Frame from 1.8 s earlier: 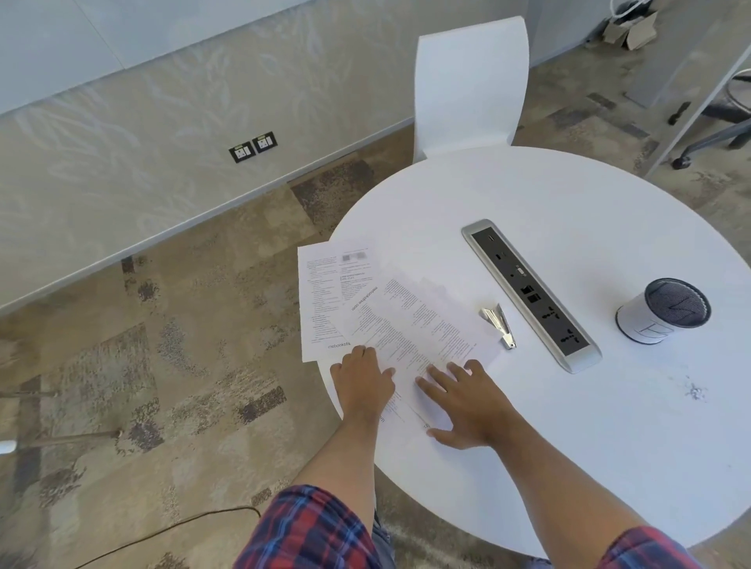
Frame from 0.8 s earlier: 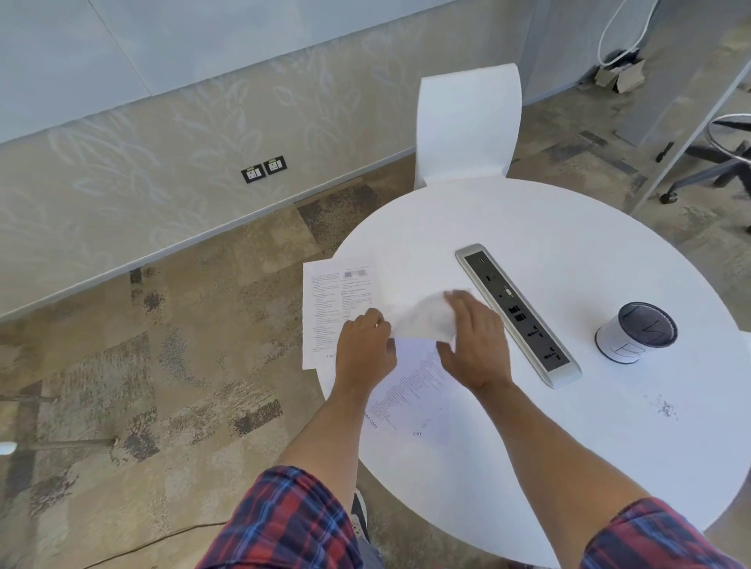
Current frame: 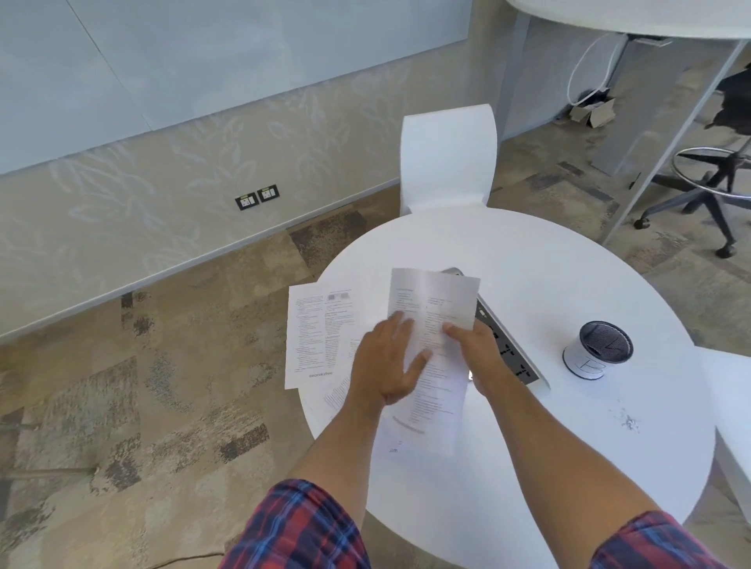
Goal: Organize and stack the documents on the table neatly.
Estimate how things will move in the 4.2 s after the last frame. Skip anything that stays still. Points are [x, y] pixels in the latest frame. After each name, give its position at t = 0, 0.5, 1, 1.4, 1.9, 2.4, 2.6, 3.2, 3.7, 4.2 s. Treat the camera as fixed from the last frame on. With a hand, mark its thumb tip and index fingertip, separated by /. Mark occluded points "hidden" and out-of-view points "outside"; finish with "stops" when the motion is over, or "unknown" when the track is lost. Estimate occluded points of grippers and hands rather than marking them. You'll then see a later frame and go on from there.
printed paper sheet: [429, 358] [435, 361] [455, 374] [457, 388] [462, 393] [460, 391] [461, 395] [460, 394] [473, 372] [484, 363]
printed paper sheet: [346, 393] [346, 393] [346, 393] [346, 393] [346, 393] [346, 393] [365, 350] [364, 349] [369, 298] [424, 326]
left hand: [428, 349]/[407, 323] [398, 350]/[394, 357] [364, 381]/[365, 378] [367, 395]/[342, 360] [368, 397]/[341, 364] [365, 389]/[343, 364] [366, 392]/[342, 364] [356, 375]/[353, 364] [337, 336]/[338, 342] [392, 364]/[385, 361]
right hand: [444, 329]/[438, 319] [462, 334]/[459, 324] [483, 360]/[479, 359] [489, 373]/[487, 370] [491, 379]/[491, 377] [491, 378]/[490, 377] [491, 381]/[491, 379] [491, 379]/[489, 376] [510, 365]/[506, 359] [465, 351]/[465, 350]

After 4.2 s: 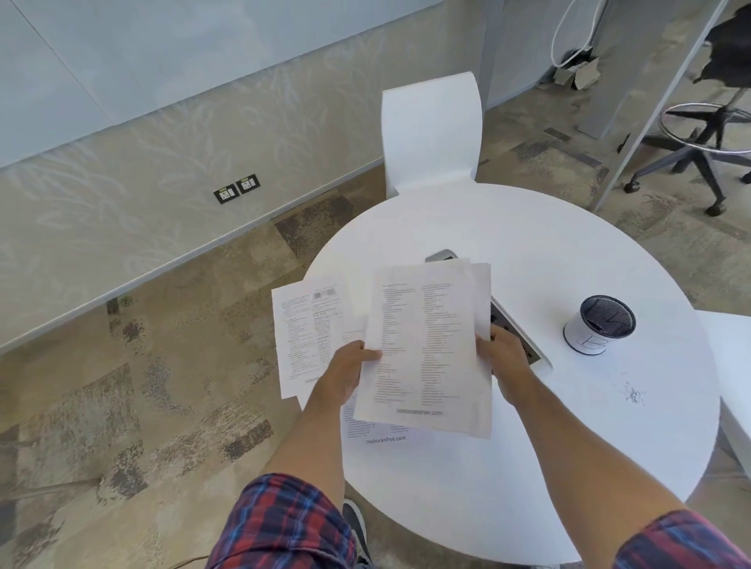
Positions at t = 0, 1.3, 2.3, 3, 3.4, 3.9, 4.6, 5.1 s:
printed paper sheet: [419, 347] [450, 369] [466, 365] [451, 407] hidden hidden hidden hidden
printed paper sheet: [373, 427] [367, 377] [352, 342] [451, 312] [430, 339] [415, 354] [426, 350] [434, 353]
printed sheet with QR codes: [312, 332] [312, 332] [312, 332] [312, 332] [312, 332] [312, 332] [307, 308] [354, 272]
left hand: [387, 359]/[380, 355] [361, 403]/[324, 395] [337, 310]/[331, 311] [392, 301]/[391, 300] [386, 348]/[370, 339] [365, 345]/[350, 352] [295, 374]/[294, 378] [333, 347]/[334, 335]
right hand: [461, 339]/[462, 338] [480, 361]/[479, 354] [492, 354]/[490, 347] [475, 345]/[476, 334] [467, 348]/[462, 332] [444, 351]/[444, 338] [453, 351]/[452, 335] [451, 349]/[449, 335]

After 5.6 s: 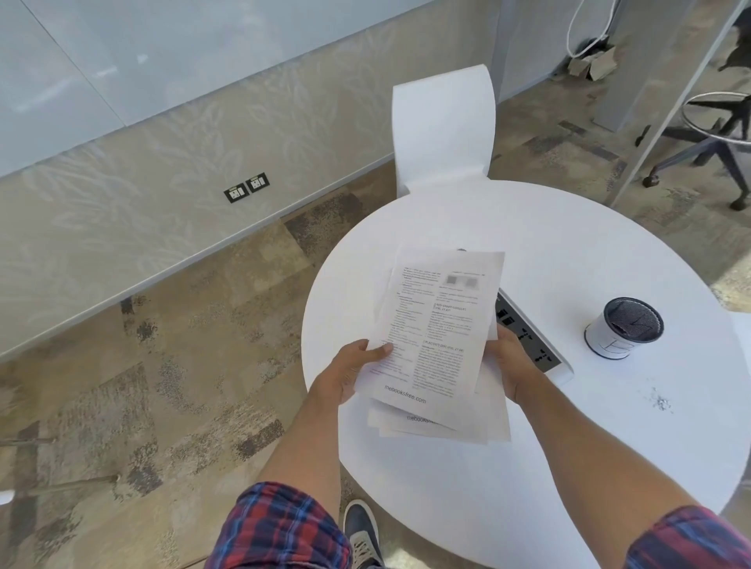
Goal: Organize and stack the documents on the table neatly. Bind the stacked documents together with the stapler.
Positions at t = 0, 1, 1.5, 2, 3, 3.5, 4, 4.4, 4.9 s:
printed sheet with QR codes: [434, 334] [383, 410] [387, 399] [401, 369] [398, 373] [405, 341] [386, 330] [413, 361] [396, 390]
small silver stapler: hidden hidden hidden hidden [473, 347] [479, 340] [498, 293] [459, 264] [425, 274]
left hand: [395, 349]/[394, 356] [376, 331]/[373, 298] [389, 357]/[381, 326] [399, 345]/[393, 322] [366, 299]/[370, 299] [375, 309]/[381, 310] [372, 304]/[377, 305] [393, 298]/[396, 300] [394, 296]/[396, 297]
right hand: [468, 356]/[456, 330] [425, 321]/[431, 290] [431, 350]/[434, 333] [432, 349]/[434, 327] [468, 311]/[446, 335] [480, 354]/[488, 347] [490, 295]/[494, 294] [472, 236]/[446, 259] [408, 282]/[414, 274]

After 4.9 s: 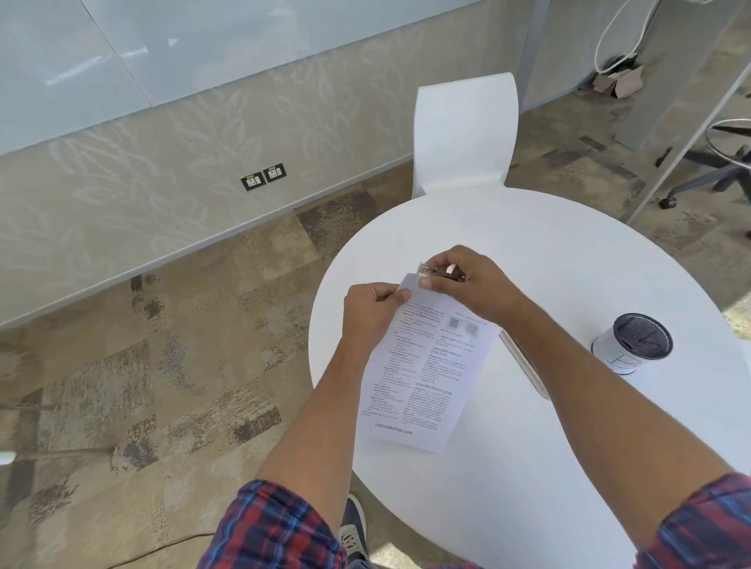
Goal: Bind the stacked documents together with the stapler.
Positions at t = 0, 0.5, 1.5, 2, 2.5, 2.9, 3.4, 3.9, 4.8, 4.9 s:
printed sheet with QR codes: [425, 364] [427, 362] [432, 357] [437, 354] [431, 356] [420, 344] [420, 353] [424, 344] [394, 360] [394, 359]
small silver stapler: [440, 272] [432, 268] [421, 278] [426, 282] [428, 268] [476, 278] [482, 306] [505, 314] [453, 359] [452, 357]
left hand: [406, 292]/[408, 294] [404, 293]/[405, 293] [427, 301]/[421, 279] [434, 307]/[420, 302] [421, 293]/[414, 269] [402, 296]/[406, 295] [412, 314]/[420, 319] [398, 300]/[399, 310] [346, 383]/[354, 373] [348, 378]/[355, 371]
right hand: [422, 279]/[428, 272] [422, 287]/[419, 263] [420, 288]/[422, 270] [427, 299]/[430, 282] [429, 280]/[425, 263] [441, 274]/[457, 292] [445, 305]/[485, 316] [469, 297]/[480, 316] [441, 370]/[442, 372] [442, 369]/[444, 375]

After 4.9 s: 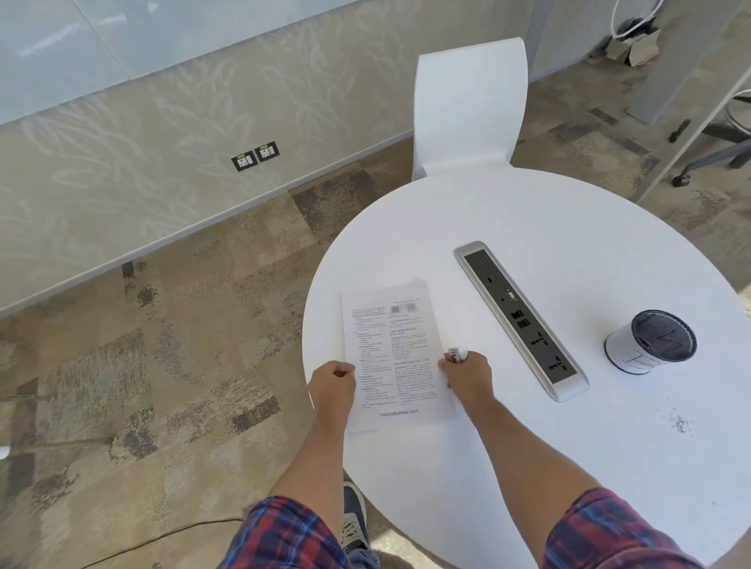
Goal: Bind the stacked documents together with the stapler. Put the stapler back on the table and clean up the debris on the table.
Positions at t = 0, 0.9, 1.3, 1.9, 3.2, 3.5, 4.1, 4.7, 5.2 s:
small silver stapler: [456, 355] [463, 347] [463, 353] [481, 355] [462, 353] stops
white cup with black rim: [650, 341] [650, 341] [650, 341] [650, 341] [735, 352] outside outside outside outside
left hand: [345, 377]/[352, 370] [464, 366]/[475, 372] [462, 370]/[464, 379] [474, 350]/[479, 352] [631, 353]/[639, 347] [680, 366]/[692, 360] [704, 401]/[715, 365] [673, 433]/[665, 382] [721, 458]/[735, 430]
right hand: [445, 367]/[448, 374] [478, 360]/[477, 363] [474, 362]/[484, 372] [490, 354]/[486, 364] [696, 359]/[681, 375] outside outside outside outside

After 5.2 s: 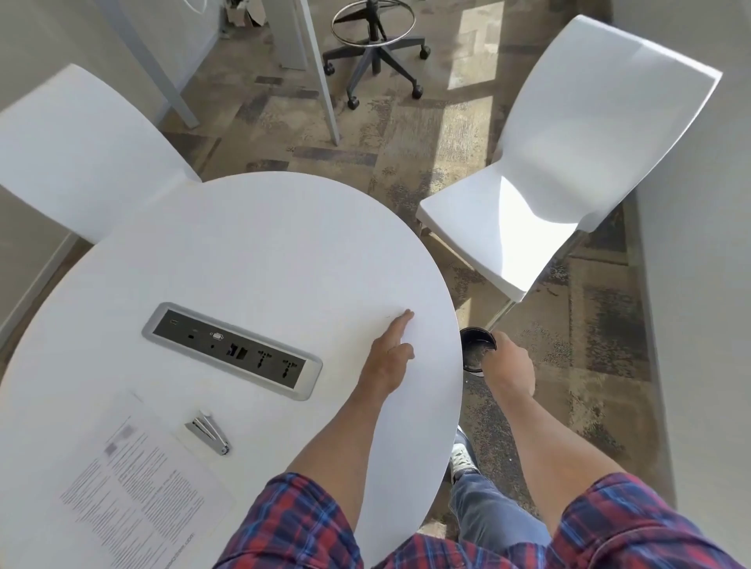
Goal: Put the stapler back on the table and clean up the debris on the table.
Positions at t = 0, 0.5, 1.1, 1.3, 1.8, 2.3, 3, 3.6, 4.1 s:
white cup with black rim: [475, 351] [472, 352] [471, 349] [474, 340] [475, 346] [472, 351] [477, 346] [490, 338] [475, 289]
small pile of debris: [394, 335] [397, 335] hidden hidden hidden [468, 360] [472, 353] [488, 344] [471, 292]
left hand: [410, 354]/[415, 316] [386, 340]/[368, 305] [439, 351]/[433, 314] [456, 351]/[452, 313] [440, 351]/[433, 314] [467, 412]/[423, 368] [455, 348]/[452, 311] [454, 341]/[466, 302] [443, 304]/[454, 271]
right hand: [501, 361]/[491, 341] [494, 363]/[484, 343] [488, 358]/[478, 350] [486, 356]/[478, 353] [492, 354]/[482, 343] [488, 360]/[479, 349] [498, 353]/[488, 344] [515, 345]/[505, 334] [506, 283]/[492, 270]

